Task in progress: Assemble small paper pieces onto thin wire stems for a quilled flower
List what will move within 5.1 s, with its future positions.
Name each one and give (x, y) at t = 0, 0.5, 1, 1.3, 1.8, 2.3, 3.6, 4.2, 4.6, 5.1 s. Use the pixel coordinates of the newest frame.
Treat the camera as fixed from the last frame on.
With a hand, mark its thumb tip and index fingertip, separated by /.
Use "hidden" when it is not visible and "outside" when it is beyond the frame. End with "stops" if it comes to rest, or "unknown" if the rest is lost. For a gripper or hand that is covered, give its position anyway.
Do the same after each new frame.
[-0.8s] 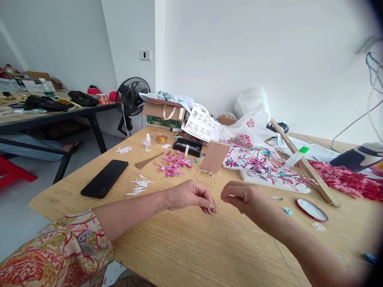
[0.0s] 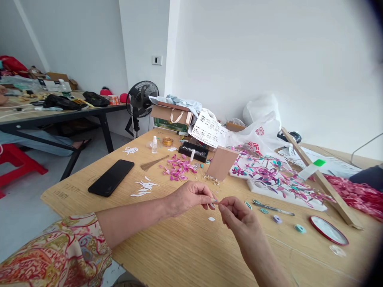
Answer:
small white and teal paper piece on thin wire: (215, 203) (213, 201) (213, 202) (212, 203) (211, 202) (208, 205) (214, 204) (217, 219) (214, 204) (215, 206)
left hand: (219, 201)/(214, 204) (217, 199)/(214, 203) (215, 203)/(214, 207) (215, 202)/(213, 206) (213, 202)/(212, 205) (208, 207)/(207, 213) (217, 205)/(215, 206) (219, 220)/(219, 221) (214, 204)/(214, 209) (218, 207)/(215, 207)
right hand: (218, 203)/(219, 210) (215, 201)/(215, 204) (215, 201)/(215, 205) (215, 204)/(216, 205) (213, 203)/(212, 205) (211, 212)/(209, 218) (217, 207)/(215, 213) (223, 212)/(221, 220) (217, 214)/(213, 219) (220, 211)/(218, 217)

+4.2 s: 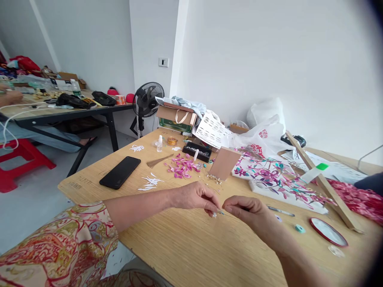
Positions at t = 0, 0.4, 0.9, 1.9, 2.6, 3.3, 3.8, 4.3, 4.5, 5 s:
small white and teal paper piece on thin wire: (220, 212) (216, 199) (218, 201) (217, 200) (218, 203) (220, 207) (218, 203) (221, 195) (220, 193) (216, 192)
left hand: (221, 212)/(221, 214) (217, 199)/(217, 204) (220, 201)/(217, 201) (219, 198)/(217, 200) (221, 203)/(219, 204) (221, 206)/(220, 208) (218, 204)/(219, 208) (224, 196)/(222, 198) (221, 194)/(220, 197) (215, 192)/(215, 197)
right hand: (225, 206)/(222, 214) (219, 208)/(215, 213) (222, 205)/(220, 211) (216, 207)/(212, 211) (219, 202)/(217, 210) (223, 204)/(221, 211) (222, 207)/(217, 213) (223, 197)/(222, 203) (221, 195)/(220, 200) (219, 191)/(219, 194)

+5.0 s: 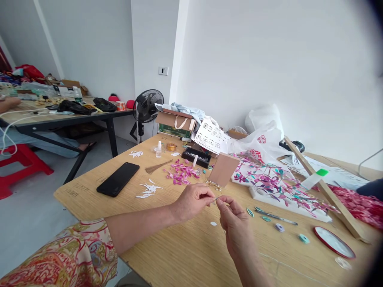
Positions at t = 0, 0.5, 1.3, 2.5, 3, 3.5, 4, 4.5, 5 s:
small white and teal paper piece on thin wire: (215, 199) (214, 201) (214, 202) (206, 203) (205, 213) (205, 201) (210, 204) (212, 215) (209, 205)
left hand: (214, 199)/(214, 205) (216, 199)/(215, 203) (217, 202)/(215, 204) (208, 201)/(208, 204) (203, 212)/(205, 216) (207, 201)/(205, 204) (213, 203)/(211, 205) (211, 215)/(212, 218) (209, 205)/(210, 209)
right hand: (218, 198)/(218, 202) (216, 200)/(217, 202) (215, 202)/(217, 204) (207, 205)/(204, 207) (208, 210)/(205, 214) (207, 212)/(203, 215) (214, 208)/(210, 213) (218, 209)/(214, 214) (213, 214)/(209, 218)

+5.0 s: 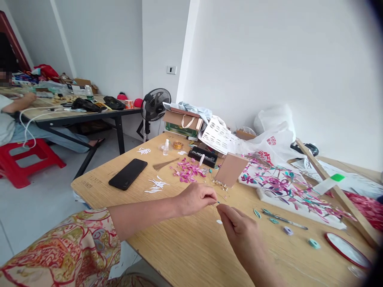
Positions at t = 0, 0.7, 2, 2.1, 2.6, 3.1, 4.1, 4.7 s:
small white and teal paper piece on thin wire: (217, 203) (219, 202) (222, 206) (221, 200) (220, 185) (233, 190) (230, 194) (229, 195)
left hand: (217, 202)/(217, 207) (218, 201)/(218, 206) (225, 206)/(222, 207) (225, 199)/(221, 201) (220, 185)/(220, 187) (236, 189)/(233, 192) (232, 187)/(231, 195) (232, 190)/(230, 195)
right hand: (221, 212)/(216, 215) (220, 213)/(215, 215) (224, 203)/(224, 211) (223, 199)/(224, 206) (221, 186)/(222, 188) (234, 189)/(233, 194) (233, 192)/(232, 199) (231, 192)/(230, 199)

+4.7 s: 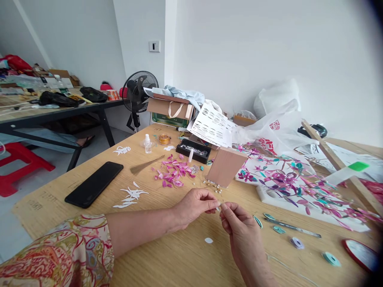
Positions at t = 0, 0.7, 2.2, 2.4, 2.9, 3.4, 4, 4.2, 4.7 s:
small white and teal paper piece on thin wire: (219, 206) (217, 206) (214, 204) (213, 204) (212, 201) (216, 209) (217, 208) (214, 207) (217, 218)
left hand: (222, 202)/(220, 207) (220, 203)/(218, 206) (215, 203)/(213, 204) (217, 203)/(212, 204) (213, 199)/(212, 202) (216, 210)/(218, 216) (217, 206)/(216, 210) (216, 206)/(215, 209) (219, 217)/(217, 220)
right hand: (221, 203)/(221, 210) (220, 203)/(220, 210) (211, 212)/(215, 222) (208, 213)/(213, 222) (212, 210)/(211, 215) (221, 210)/(216, 215) (218, 211)/(216, 219) (214, 215)/(211, 221) (219, 215)/(220, 225)

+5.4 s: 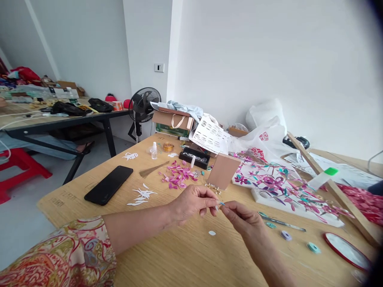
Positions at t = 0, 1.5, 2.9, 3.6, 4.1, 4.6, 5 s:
small white and teal paper piece on thin wire: (220, 204) (219, 204) (217, 205) (217, 203) (212, 201) stops
left hand: (221, 202)/(219, 206) (220, 203)/(220, 206) (218, 203)/(218, 207) (218, 200)/(217, 205) (214, 199)/(214, 203) (213, 200)/(215, 203) (211, 202)/(213, 205)
right hand: (222, 206)/(222, 215) (219, 210)/(216, 218) (217, 212)/(213, 218) (219, 201)/(219, 205) (215, 199)/(217, 204) stops

